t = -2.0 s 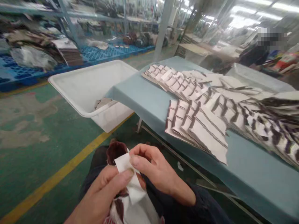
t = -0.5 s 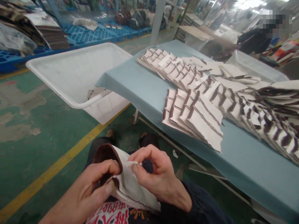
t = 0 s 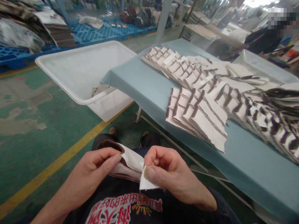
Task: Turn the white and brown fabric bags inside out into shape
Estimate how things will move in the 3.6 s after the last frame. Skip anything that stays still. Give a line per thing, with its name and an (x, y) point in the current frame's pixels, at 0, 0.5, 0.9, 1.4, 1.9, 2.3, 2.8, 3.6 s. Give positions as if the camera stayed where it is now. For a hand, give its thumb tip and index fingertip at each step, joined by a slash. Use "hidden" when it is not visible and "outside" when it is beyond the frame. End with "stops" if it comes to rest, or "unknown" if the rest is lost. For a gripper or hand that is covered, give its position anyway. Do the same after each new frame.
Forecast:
white and brown fabric bag: (122, 162) (125, 160) (124, 160) (121, 158) (122, 158) (119, 147) (111, 144) (116, 141)
white fabric strip: (146, 177) (139, 158) (140, 156) (138, 152) (136, 153) (132, 158) (135, 162) (136, 183)
left hand: (125, 156)/(122, 170) (130, 147)/(124, 163) (129, 147)/(127, 161) (129, 144)/(126, 157) (128, 146)/(128, 155) (124, 151)/(125, 158) (122, 152)/(128, 158) (127, 158)/(132, 168)
right hand: (130, 182)/(147, 174) (131, 152)/(135, 156) (131, 149)/(134, 155) (129, 147)/(133, 149) (127, 149)/(134, 152) (116, 152)/(132, 153) (122, 147)/(132, 152) (125, 151)/(126, 143)

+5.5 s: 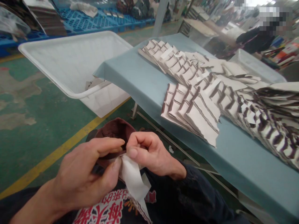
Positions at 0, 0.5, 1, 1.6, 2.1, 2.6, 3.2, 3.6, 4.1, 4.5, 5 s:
white and brown fabric bag: (122, 152) (117, 160) (114, 169) (114, 172) (117, 163) (119, 166) (122, 170) (120, 171) (120, 170) (119, 167) (121, 166)
white fabric strip: (135, 179) (130, 179) (126, 182) (113, 187) (120, 179) (122, 181) (122, 178) (119, 179) (118, 176) (121, 174) (122, 176)
right hand: (111, 160)/(134, 159) (98, 165)/(129, 162) (125, 156)/(127, 163) (106, 176)/(122, 175) (113, 160)/(120, 162) (112, 161)/(121, 163) (124, 155)/(131, 164) (124, 154)/(127, 164) (122, 155)/(126, 162) (115, 144)/(132, 159) (117, 148)/(123, 157)

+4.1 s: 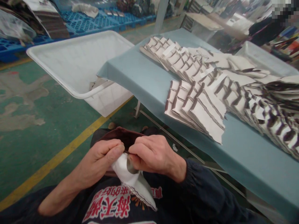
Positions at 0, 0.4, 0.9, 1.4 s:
right hand: (128, 151)/(132, 158) (121, 141)/(138, 154) (123, 144)/(129, 153) (127, 143)/(133, 154)

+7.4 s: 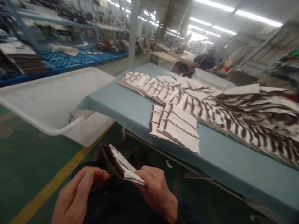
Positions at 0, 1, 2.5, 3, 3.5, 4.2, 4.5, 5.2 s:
white and brown fabric bag: (122, 165) (103, 191) (100, 195) (105, 200) (107, 200) (112, 199) (111, 199) (114, 201)
left hand: (93, 171)/(99, 176) (106, 195)/(110, 203) (102, 187)/(104, 201) (100, 197)/(94, 222) (104, 193)/outside (103, 194)/(109, 199) (102, 196)/(99, 208) (97, 200)/(98, 214)
right hand: (130, 180)/(130, 180) (93, 205)/(115, 193) (107, 196)/(109, 203) (90, 222)/(97, 187) (91, 219)/(112, 199) (100, 200)/(117, 195) (98, 200)/(116, 198) (107, 202)/(116, 196)

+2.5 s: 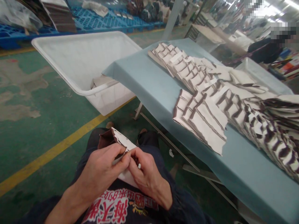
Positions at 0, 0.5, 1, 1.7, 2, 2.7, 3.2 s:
white and brown fabric bag: (121, 156) (128, 161) (130, 161) (133, 163) (134, 163) (135, 165) (134, 167)
left hand: (125, 150)/(125, 161) (123, 157)/(117, 174) (129, 155)/(118, 176) (126, 156)/(130, 162) (125, 157)/(122, 165) (122, 159)/(122, 170) (124, 157)/(124, 165)
right hand: (126, 158)/(126, 164) (116, 174)/(122, 148) (117, 172)/(133, 163) (124, 160)/(136, 161) (124, 159)/(138, 163) (128, 163)/(137, 161) (125, 162)/(124, 147)

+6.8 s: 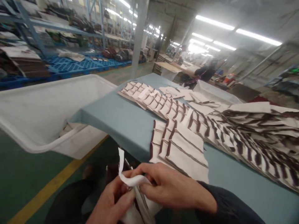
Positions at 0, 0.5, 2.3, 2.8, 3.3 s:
white fabric strip: (127, 176) outside outside outside outside
right hand: (141, 190)/(131, 185) outside outside outside outside

